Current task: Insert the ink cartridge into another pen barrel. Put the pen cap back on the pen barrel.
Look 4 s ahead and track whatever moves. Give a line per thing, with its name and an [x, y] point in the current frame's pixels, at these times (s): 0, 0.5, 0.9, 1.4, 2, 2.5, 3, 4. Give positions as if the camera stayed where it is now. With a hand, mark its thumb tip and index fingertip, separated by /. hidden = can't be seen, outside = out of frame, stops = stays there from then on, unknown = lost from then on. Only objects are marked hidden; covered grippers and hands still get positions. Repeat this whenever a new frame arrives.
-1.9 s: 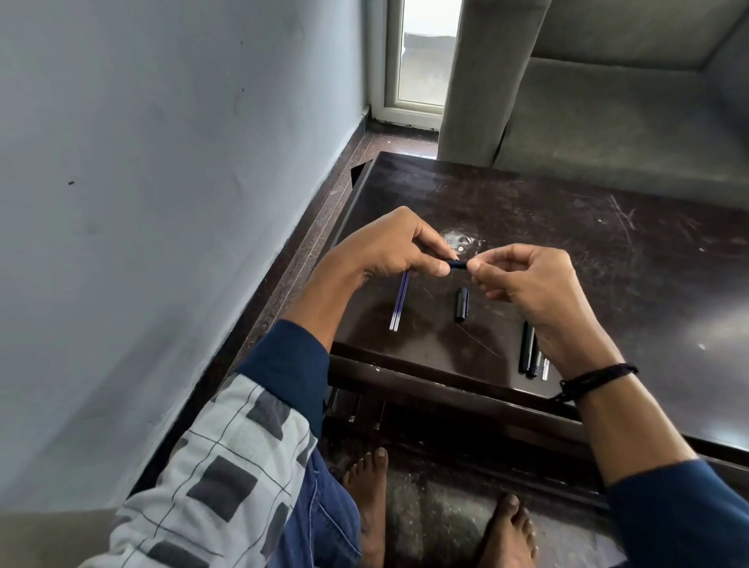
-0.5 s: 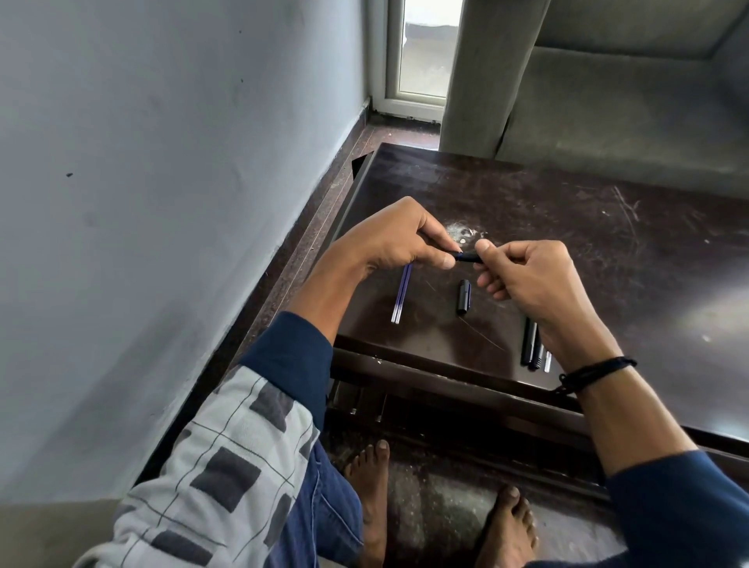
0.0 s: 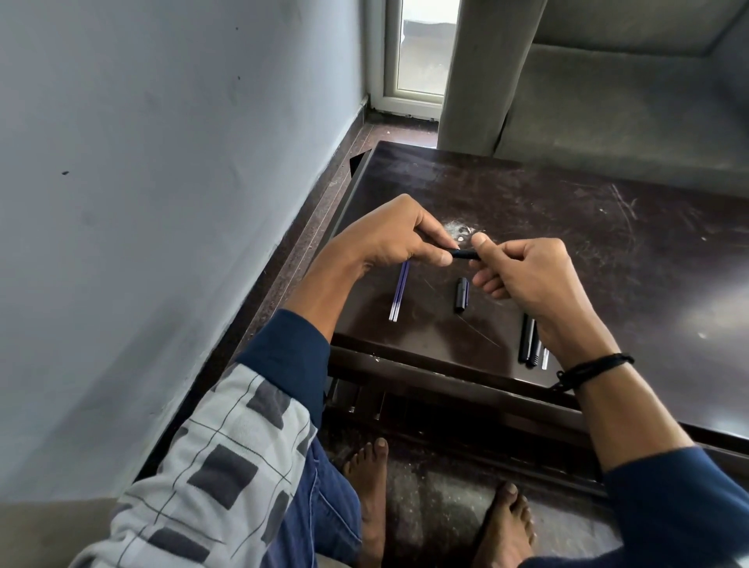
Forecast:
black pen barrel with blue tip: [459, 253] [456, 252] [457, 253] [452, 238] [442, 226] [451, 233] [462, 247] [454, 235]
black pen cap: [461, 294] [461, 294] [461, 294] [461, 294] [473, 291] [513, 232] [489, 246] [492, 244]
left hand: [445, 263]/[454, 248] [443, 261]/[451, 248] [444, 262]/[452, 249] [442, 250]/[449, 235] [426, 236]/[432, 226] [438, 247]/[446, 234] [456, 258]/[460, 246] [455, 245]/[454, 233]
right hand: [474, 233]/[472, 264] [470, 246]/[474, 255] [472, 248]/[474, 259] [479, 235]/[485, 253] [480, 305]/[466, 282] [518, 228]/[529, 227] [486, 243]/[494, 240] [493, 241]/[495, 240]

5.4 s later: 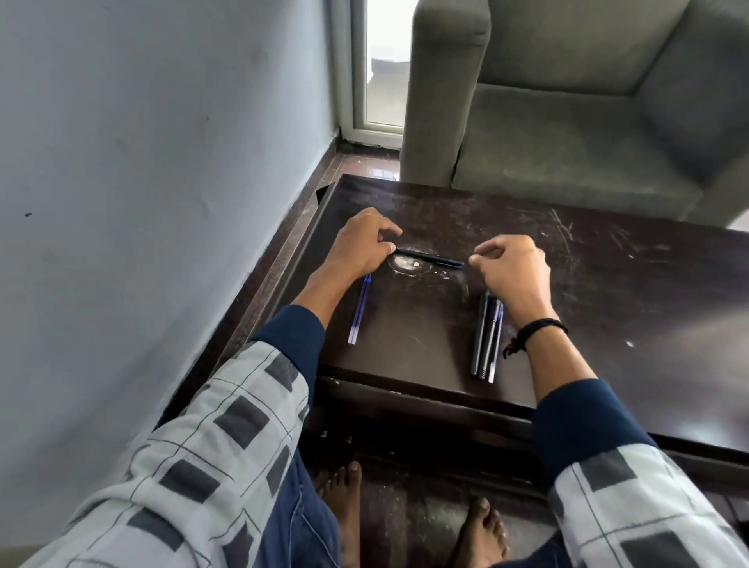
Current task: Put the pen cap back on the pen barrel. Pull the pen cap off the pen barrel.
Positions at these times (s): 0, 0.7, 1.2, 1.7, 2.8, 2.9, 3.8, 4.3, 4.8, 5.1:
black pen barrel: [479, 335] [479, 335] [454, 352] [443, 327] [443, 296] [442, 294] [455, 315] [453, 288] [448, 291] [443, 294]
black pen cap: [485, 301] [472, 297] [463, 294] [439, 286] [434, 277] [434, 277] [413, 310] [402, 328] stops
left hand: [392, 248]/[399, 233] [437, 292]/[443, 284] [419, 270]/[426, 256] [444, 267]/[437, 270] [430, 270]/[438, 268] [430, 270]/[438, 267] [408, 316]/[411, 308] [459, 295]/[459, 284] [450, 288]/[463, 291] [440, 290]/[454, 285]
right hand: [475, 258]/[474, 254] [491, 331]/[482, 318] [457, 332]/[454, 314] [436, 319]/[445, 295] [444, 289]/[446, 305] [444, 288]/[447, 304] [462, 287]/[456, 289] [475, 274]/[468, 282] [485, 268]/[470, 279] [480, 268]/[471, 283]

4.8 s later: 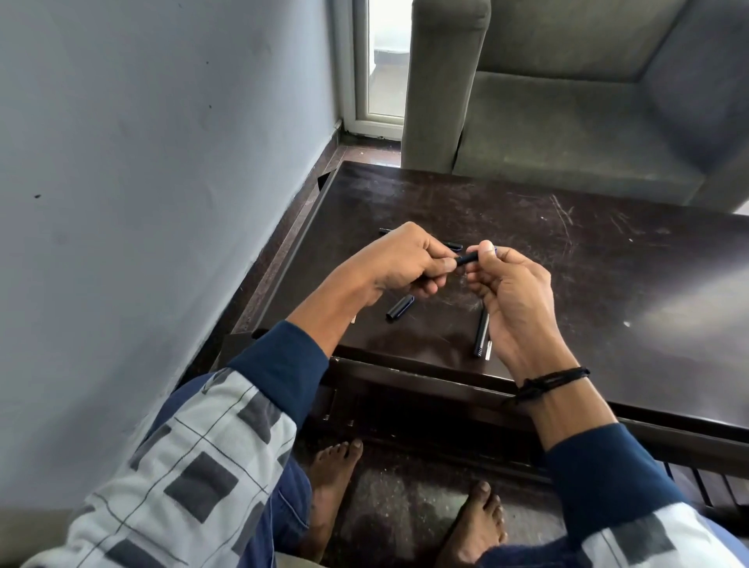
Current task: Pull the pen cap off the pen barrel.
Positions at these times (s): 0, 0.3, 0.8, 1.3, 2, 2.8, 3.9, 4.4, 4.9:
black pen grip with blue tip: [474, 256] [469, 262] [468, 265] [467, 263] [463, 263] [461, 267] stops
right hand: [481, 246]/[467, 256] [476, 246]/[468, 261] [473, 249]/[471, 266] [475, 248]/[468, 263] [468, 248]/[467, 267] [467, 252]/[462, 270] [465, 252]/[463, 272] [466, 251]/[466, 269] [467, 255]/[466, 266]

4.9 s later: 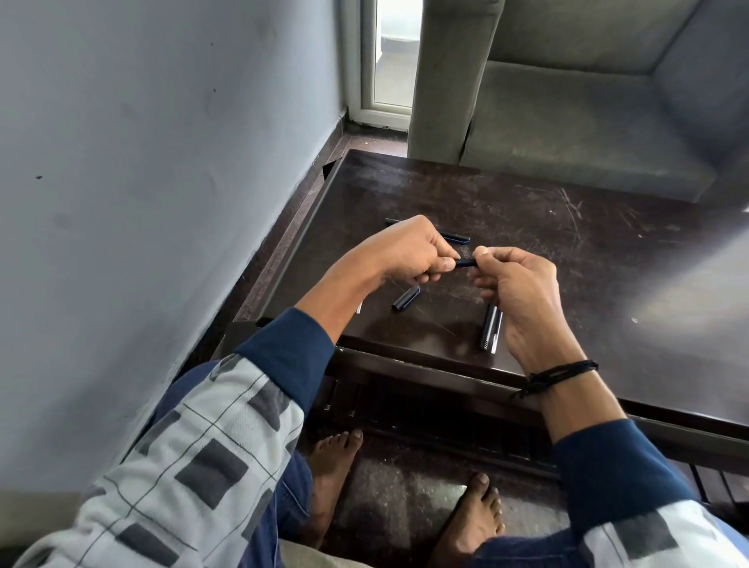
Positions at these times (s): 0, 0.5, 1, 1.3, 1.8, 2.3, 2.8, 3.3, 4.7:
right hand: [476, 247]/[475, 258] [475, 243]/[472, 251] [470, 261]/[470, 254] [478, 245]/[477, 252] [478, 245]/[477, 251] [476, 247]/[477, 249] [479, 255]/[477, 252] [477, 252]/[479, 255] [483, 253]/[485, 248]

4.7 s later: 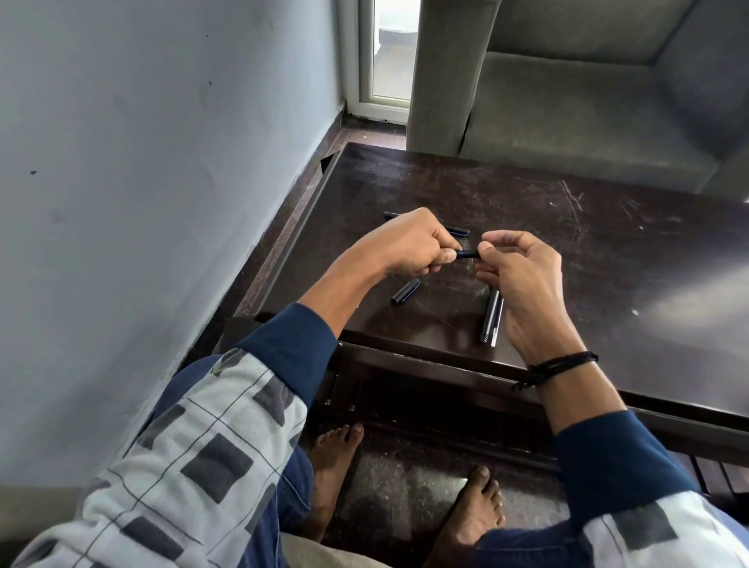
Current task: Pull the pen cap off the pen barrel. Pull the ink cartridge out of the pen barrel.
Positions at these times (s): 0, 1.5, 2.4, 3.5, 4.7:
black pen barrel: [442, 258] [442, 257] [442, 258] [441, 254] [425, 229]
black pen grip with blue tip: [475, 254] [471, 252] [469, 254] [478, 250] [452, 293]
blue ink cartridge: hidden hidden hidden [463, 251] [459, 218]
left hand: [448, 254]/[459, 254] [449, 251]/[460, 250] [448, 252]/[461, 252] [443, 249]/[461, 248] [418, 228]/[451, 220]
right hand: [482, 245]/[484, 240] [475, 246]/[478, 239] [472, 246]/[476, 243] [481, 246]/[491, 235] [441, 296]/[455, 276]

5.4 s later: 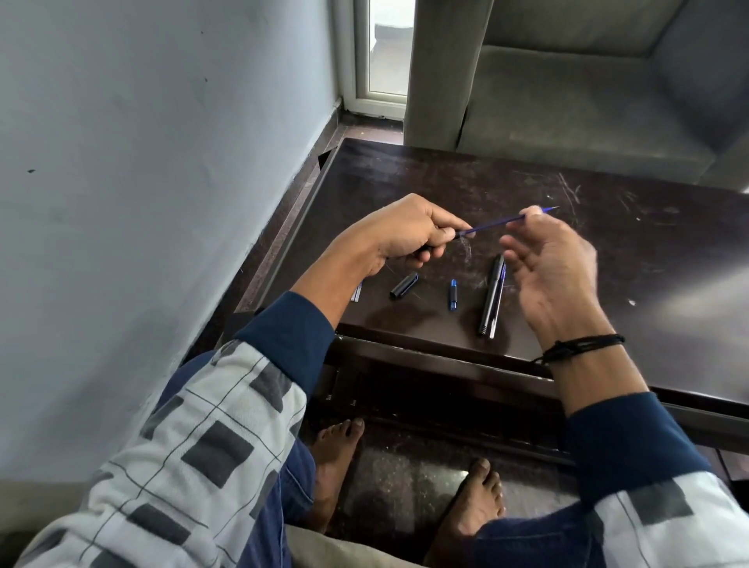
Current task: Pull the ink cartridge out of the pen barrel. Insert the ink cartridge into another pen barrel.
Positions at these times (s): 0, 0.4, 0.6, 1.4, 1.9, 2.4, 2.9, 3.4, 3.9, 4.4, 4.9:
black pen barrel: [431, 244] [399, 205] [385, 196] [338, 182] [352, 184] [360, 186] [359, 181] [358, 218] [366, 227] [373, 241] [374, 240]
blue ink cartridge: [503, 221] [536, 287] [519, 305] [500, 304] [500, 304] [500, 304] [500, 304] hidden hidden hidden hidden
blue ink cartridge: [358, 292] [358, 292] [358, 292] [358, 292] [372, 270] [379, 270] [377, 269] [463, 224] [459, 233] [443, 248] [430, 239]
left hand: [444, 234]/[470, 234] [413, 192]/[429, 190] [397, 184]/[411, 177] [349, 168]/[364, 164] [366, 175]/[380, 169] [374, 179]/[386, 175] [375, 175]/[388, 172] [399, 205]/[403, 212] [402, 223]/[407, 225] [403, 249]/[407, 245] [402, 245]/[404, 245]
right hand: [526, 213]/[520, 216] [528, 255]/[533, 266] [516, 279]/[516, 283] [370, 296]/[349, 279] [383, 300]/[367, 296] [391, 301]/[375, 291] [387, 297]/[365, 291] [439, 226]/[423, 218] [430, 228]/[427, 226] [413, 251]/[414, 241] [431, 242]/[423, 238]

